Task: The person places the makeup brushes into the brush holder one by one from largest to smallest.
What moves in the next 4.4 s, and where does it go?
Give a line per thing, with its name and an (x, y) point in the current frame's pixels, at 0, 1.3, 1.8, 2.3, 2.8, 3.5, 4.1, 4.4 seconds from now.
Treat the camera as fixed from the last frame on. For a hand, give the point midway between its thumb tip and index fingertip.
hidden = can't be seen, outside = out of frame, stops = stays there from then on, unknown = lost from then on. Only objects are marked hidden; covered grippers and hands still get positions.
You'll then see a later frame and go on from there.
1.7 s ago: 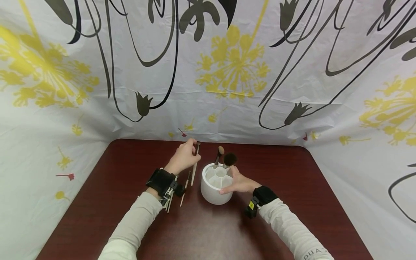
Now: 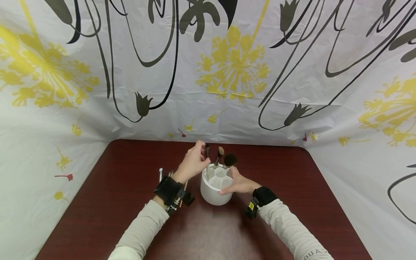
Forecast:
makeup brush with dark tapered bristles: (207, 162) (208, 165) (208, 166) (207, 166) (220, 159) stops
left hand: (209, 153) (209, 164) (209, 167) (210, 167) (194, 158) (179, 168) (175, 174) (174, 174)

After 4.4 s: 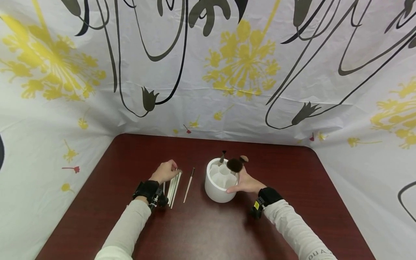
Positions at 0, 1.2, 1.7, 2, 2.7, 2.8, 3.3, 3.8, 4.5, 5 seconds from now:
slim makeup brush with gray bristles: (176, 189) (177, 187) (178, 187) (179, 187) (181, 183) (181, 182) (187, 173) (194, 166) (209, 155) (213, 158)
left hand: (179, 171) (185, 174) (186, 175) (186, 175) (188, 171) (188, 169) (193, 158) (201, 150) (213, 141) (217, 146)

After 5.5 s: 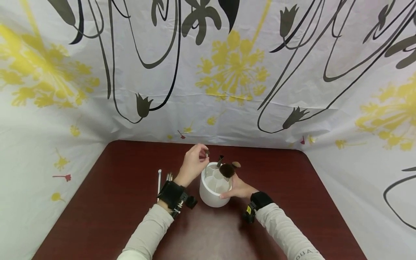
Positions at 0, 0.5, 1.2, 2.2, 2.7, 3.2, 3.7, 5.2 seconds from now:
left hand: (210, 155) (209, 159) (209, 163) (182, 158) (171, 163) (161, 169) (160, 177) (161, 179)

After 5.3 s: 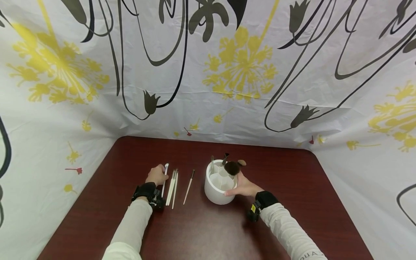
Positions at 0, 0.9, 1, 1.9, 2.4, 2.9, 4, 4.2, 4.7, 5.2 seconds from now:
white makeup brush with white bristles: (164, 180) (181, 169) (184, 168) (197, 161) (204, 158) (210, 154) (210, 162) (212, 166) stops
left hand: (167, 175) (184, 164) (188, 163) (199, 155) (206, 153) (212, 150) (211, 161) (211, 162) (196, 157) (180, 162)

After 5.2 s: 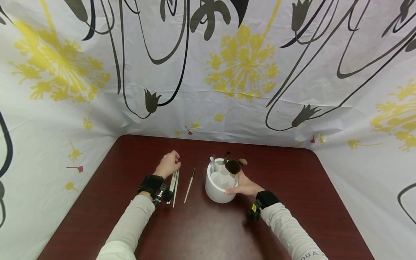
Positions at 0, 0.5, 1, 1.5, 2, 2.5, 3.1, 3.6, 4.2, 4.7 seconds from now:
thin makeup brush with small brown tip: (173, 186) (173, 186) (173, 186) (174, 185) (175, 184) (176, 182) (183, 173) (188, 170) (196, 167) (201, 161)
left hand: (181, 161) (179, 170) (178, 174) (178, 173) (180, 174) (180, 176) (188, 166) (192, 161) (200, 158) (203, 154)

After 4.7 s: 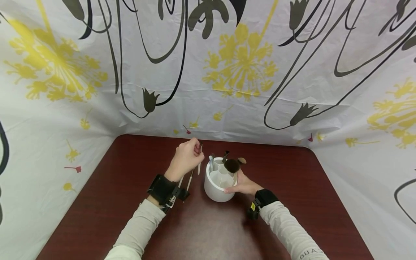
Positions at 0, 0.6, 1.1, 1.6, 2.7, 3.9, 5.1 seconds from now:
thin makeup brush with small brown tip: (200, 160) (206, 154) (208, 154) (208, 158) (210, 161) (214, 159) (214, 159)
left hand: (202, 153) (207, 150) (209, 150) (208, 153) (209, 159) (202, 163) (182, 167)

